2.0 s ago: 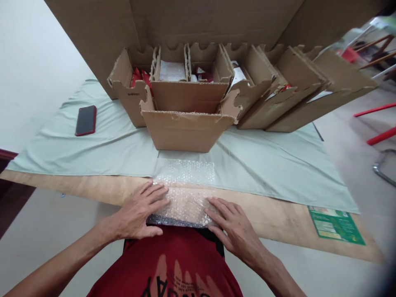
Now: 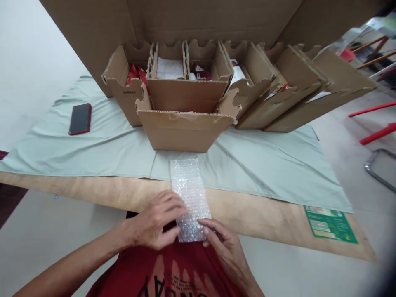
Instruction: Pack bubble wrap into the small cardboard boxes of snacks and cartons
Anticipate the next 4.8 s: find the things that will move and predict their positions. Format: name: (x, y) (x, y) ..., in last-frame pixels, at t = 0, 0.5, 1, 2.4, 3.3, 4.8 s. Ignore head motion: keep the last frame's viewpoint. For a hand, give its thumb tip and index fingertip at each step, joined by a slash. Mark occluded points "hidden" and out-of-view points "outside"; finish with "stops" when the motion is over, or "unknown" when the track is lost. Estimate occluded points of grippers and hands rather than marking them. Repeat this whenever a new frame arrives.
bubble wrap sheet: (189, 199) (184, 183) (189, 187) hidden hidden hidden
small cardboard box of snack packets: (186, 125) (186, 125) (186, 125) (186, 125) (190, 118) (155, 156)
left hand: (181, 222)/(192, 209) (176, 198)/(177, 180) (175, 202)/(180, 201) (154, 125)/(154, 103) (158, 122)/(164, 112) (123, 175)/(120, 163)
right hand: (203, 228)/(197, 222) (198, 216)/(193, 199) (196, 203)/(188, 199) unknown

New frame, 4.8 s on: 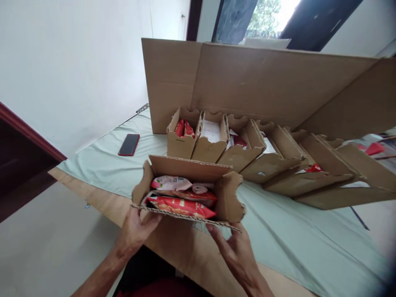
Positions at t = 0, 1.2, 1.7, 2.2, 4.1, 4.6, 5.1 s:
small cardboard box of snack packets: (184, 196) (164, 205) (149, 206) (129, 192) (154, 136) stops
right hand: (211, 222)/(215, 201) (191, 199)/(193, 183) (176, 194)/(178, 175) (159, 182)/(162, 159) unknown

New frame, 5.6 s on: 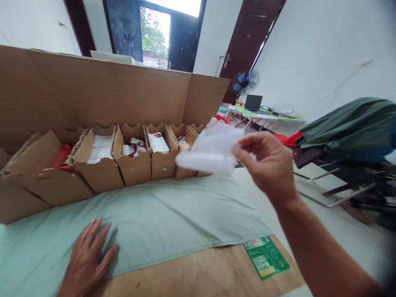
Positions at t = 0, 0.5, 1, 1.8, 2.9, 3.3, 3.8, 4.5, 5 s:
bubble wrap sheet: (210, 150) (124, 239) (113, 279) (123, 293) (114, 276) (122, 292) stops
bubble wrap sheet: hidden hidden hidden hidden hidden (122, 207) (110, 254) (108, 258) (112, 252)
left hand: (115, 245)/(113, 226) (98, 257)/(99, 231) outside (91, 271)/(93, 252) (81, 245)/(82, 246) (94, 258)/(96, 220) (110, 264)/(117, 263) (67, 278)/(79, 277) (97, 264)/(106, 244)
right hand: (234, 147)/(240, 141) (150, 214)/(154, 216) (174, 226)/(174, 217) (166, 240)/(169, 236) (179, 144)/(181, 145) (142, 207)/(147, 208) (109, 280)/(121, 229) (155, 233)/(156, 231) (173, 140)/(172, 143)

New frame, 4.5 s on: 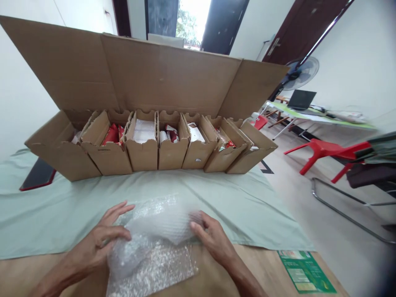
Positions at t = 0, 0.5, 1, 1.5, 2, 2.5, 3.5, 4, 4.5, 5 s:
bubble wrap sheet: hidden hidden hidden (123, 202) (108, 260) (117, 256) (114, 238) (122, 213) (64, 240) (64, 240)
bubble wrap sheet: (163, 137) (163, 137) (163, 137) (163, 137) (163, 137) (163, 137) (163, 137) (163, 137) (151, 167) (127, 225)
left hand: (120, 236)/(127, 237) (140, 231)/(148, 217) (137, 243)/(155, 241) (126, 215)/(146, 202) (107, 248)/(111, 217) (111, 237)/(119, 228) (109, 209)/(112, 220) (150, 253)/(162, 228) (159, 262)/(167, 232) (132, 235)/(135, 201)
right hand: (193, 219)/(192, 217) (219, 132)/(215, 135) (193, 137)/(196, 138) (184, 202)/(181, 203) (169, 219)/(165, 220) (179, 217)/(182, 214) (185, 218)/(185, 219) (170, 134)/(171, 134) unknown

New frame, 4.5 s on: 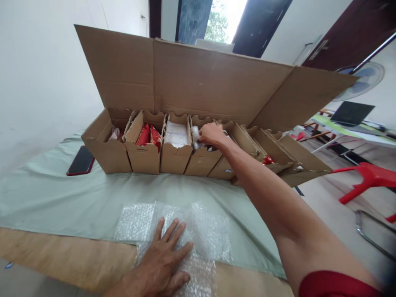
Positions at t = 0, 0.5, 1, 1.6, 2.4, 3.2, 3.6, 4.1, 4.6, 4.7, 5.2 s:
bubble wrap sheet: (186, 173) (166, 234) (188, 251) (188, 232) (183, 230) hidden hidden hidden hidden hidden hidden
bubble wrap sheet: (176, 134) (176, 134) (176, 134) (176, 134) (186, 125) (181, 230) stops
bubble wrap sheet: hidden hidden hidden hidden hidden hidden hidden hidden (148, 138) (148, 131) (175, 228)
left hand: (185, 276)/(194, 245) (178, 250)/(170, 208) (182, 253)/(175, 200) (146, 225)/(156, 209) (175, 268)/(181, 237) (174, 256)/(181, 239) (180, 258)/(180, 237) (175, 260)/(181, 239) (175, 260)/(181, 237) (174, 260)/(180, 237) (165, 263)/(160, 237)

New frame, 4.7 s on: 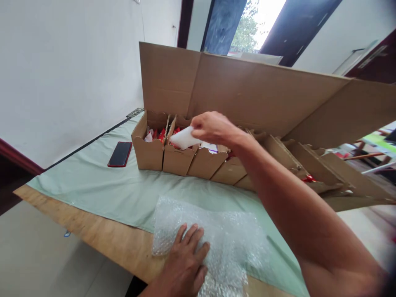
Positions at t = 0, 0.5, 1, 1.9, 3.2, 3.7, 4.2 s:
bubble wrap sheet: (185, 138) (212, 235) (203, 244) (240, 250) (211, 237) stops
left hand: (204, 266)/(211, 245) (212, 266)/(209, 241) (198, 246)/(197, 247) (214, 262)/(223, 226) unknown
right hand: (196, 136)/(193, 138) (245, 249)/(244, 243) (247, 259)/(232, 246) (289, 290)/(272, 279) unknown

